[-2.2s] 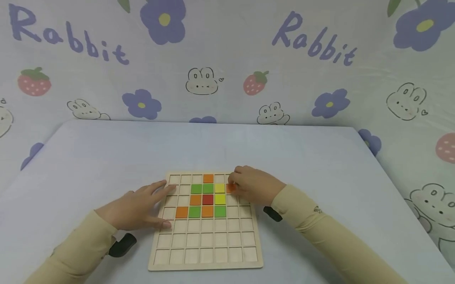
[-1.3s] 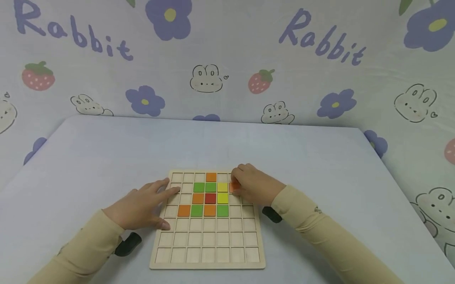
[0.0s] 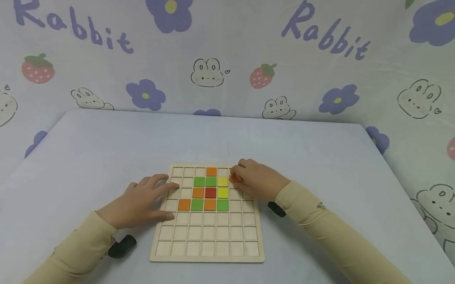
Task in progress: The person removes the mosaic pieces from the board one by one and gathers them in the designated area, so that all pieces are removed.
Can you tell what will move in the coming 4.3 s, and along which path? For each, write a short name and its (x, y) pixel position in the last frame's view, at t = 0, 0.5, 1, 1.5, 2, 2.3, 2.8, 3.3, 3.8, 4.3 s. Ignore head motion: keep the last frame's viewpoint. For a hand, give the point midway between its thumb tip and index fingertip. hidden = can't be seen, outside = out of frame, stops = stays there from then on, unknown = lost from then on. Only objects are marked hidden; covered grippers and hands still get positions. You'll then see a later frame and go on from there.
light orange square tile: (235, 179) (250, 177) (268, 186) (267, 187) hidden hidden hidden hidden hidden (267, 188)
yellow square tile: (223, 181) (223, 181) (223, 181) (223, 181) (223, 181) (223, 181) (222, 181) (222, 181) (224, 181) (249, 170)
right hand: (238, 178) (252, 175) (272, 186) (270, 186) (243, 180) (228, 177) (226, 178) (223, 179) (226, 181) (249, 173)

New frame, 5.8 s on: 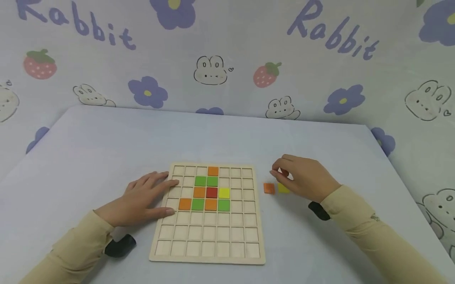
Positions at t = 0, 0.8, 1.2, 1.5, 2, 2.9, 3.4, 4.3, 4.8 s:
orange square tile: (213, 171) (213, 171) (213, 170) (213, 173) (213, 171) (283, 171) (301, 188) (298, 188) hidden
right hand: (273, 173) (220, 167) (217, 168) (215, 171) (216, 171) (281, 173) (301, 189) (295, 186) (258, 179)

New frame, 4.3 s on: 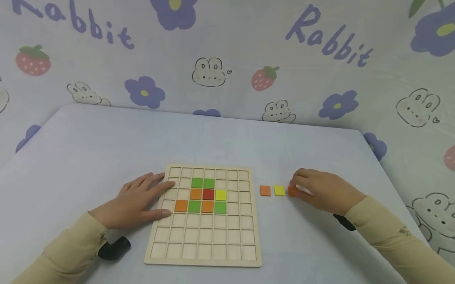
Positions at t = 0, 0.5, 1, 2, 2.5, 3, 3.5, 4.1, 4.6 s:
yellow square tile: (221, 195) (221, 195) (221, 195) (220, 197) (226, 193) (267, 185) (267, 207) stops
right hand: (291, 188) (255, 181) (227, 189) (223, 194) (227, 191) (271, 188) (273, 205) (269, 203) (238, 200)

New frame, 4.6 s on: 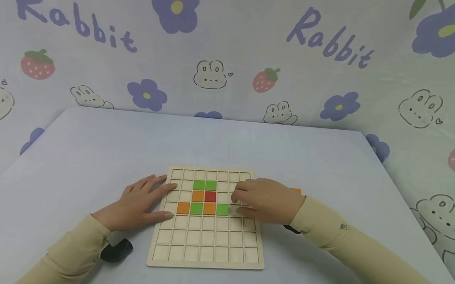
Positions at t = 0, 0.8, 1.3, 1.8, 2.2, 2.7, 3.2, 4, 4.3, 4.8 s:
green square tile: (223, 209) (222, 209) (222, 211) (234, 205) (272, 203) (287, 211) stops
right hand: (240, 202) (226, 201) (227, 204) (239, 201) (274, 201) (290, 211) (288, 210) (239, 185) (220, 182) (215, 181)

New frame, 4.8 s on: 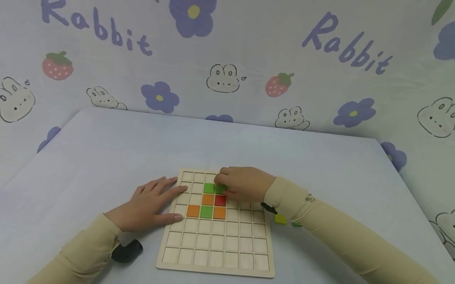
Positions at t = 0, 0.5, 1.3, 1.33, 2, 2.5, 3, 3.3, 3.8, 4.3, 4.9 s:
green square tile: (221, 189) (221, 190) (279, 198) (284, 199) (314, 221) (315, 218) hidden hidden hidden hidden hidden
red square tile: (220, 200) (220, 200) (220, 200) (220, 200) (220, 200) (220, 200) (220, 200) (220, 200) (220, 200) (220, 201) (231, 192)
right hand: (225, 185) (225, 189) (278, 197) (282, 199) (316, 221) (306, 216) (249, 201) (227, 195) (223, 195) (223, 198) (233, 192)

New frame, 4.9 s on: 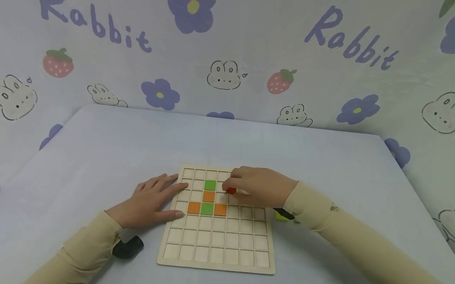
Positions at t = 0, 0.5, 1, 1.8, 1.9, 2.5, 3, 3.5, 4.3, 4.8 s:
red square tile: (231, 190) (281, 203) (286, 232) (284, 237) stops
green square tile: (210, 185) (210, 185) (210, 185) (210, 185) (210, 185) (210, 185) (210, 184) (210, 186) (233, 181) (303, 224)
right hand: (233, 190) (284, 204) (289, 229) (285, 224) (282, 217) (225, 182) (213, 180) (213, 183) (235, 178) (300, 222)

